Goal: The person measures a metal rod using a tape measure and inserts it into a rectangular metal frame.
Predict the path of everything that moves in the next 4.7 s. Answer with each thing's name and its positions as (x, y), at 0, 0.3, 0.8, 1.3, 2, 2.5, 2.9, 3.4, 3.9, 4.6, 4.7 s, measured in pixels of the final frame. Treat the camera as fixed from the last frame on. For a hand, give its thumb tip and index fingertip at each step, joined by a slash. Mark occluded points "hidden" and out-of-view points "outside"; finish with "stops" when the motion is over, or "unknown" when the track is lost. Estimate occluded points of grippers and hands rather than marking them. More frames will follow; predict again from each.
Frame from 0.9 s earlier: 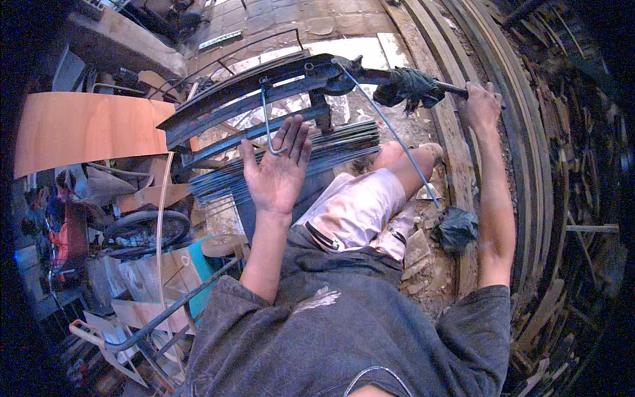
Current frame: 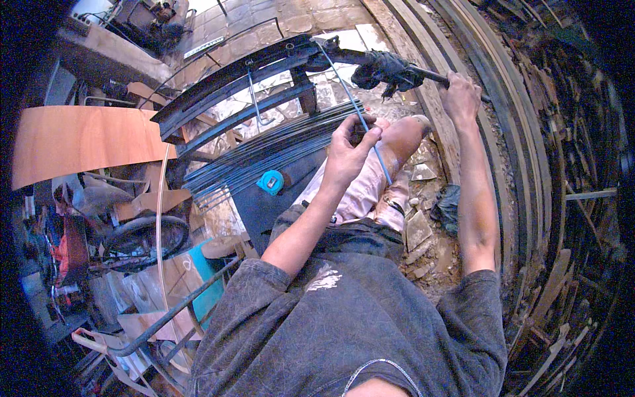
bent steel rod: (342, 83) (337, 84) (331, 84) (336, 84) (337, 78) (333, 79) (332, 77) (333, 75) (331, 73) (332, 68) (332, 67)
cloth-wrapped bending lever: (395, 72) (393, 76) (393, 81) (396, 80) (395, 75) (392, 80) (391, 82) (391, 63) (307, 7) stops
left hand: (379, 131)/(376, 123) (370, 135)/(366, 127) (356, 138)/(355, 129) (337, 132)/(346, 127) (367, 139)/(372, 139) (361, 144)/(366, 145) (357, 147)/(364, 146) (363, 144)/(370, 143) (289, 139)/(290, 130) (262, 107)/(270, 108) (262, 107)/(270, 108)
right hand: (444, 89)/(450, 79) (442, 94)/(449, 86) (443, 109)/(450, 98) (446, 105)/(453, 93) (455, 97)/(461, 92) (454, 105)/(462, 102) (450, 105)/(461, 107) (442, 98)/(463, 83) (335, 106)/(337, 103) (347, 99)/(342, 103) (347, 99)/(342, 104)

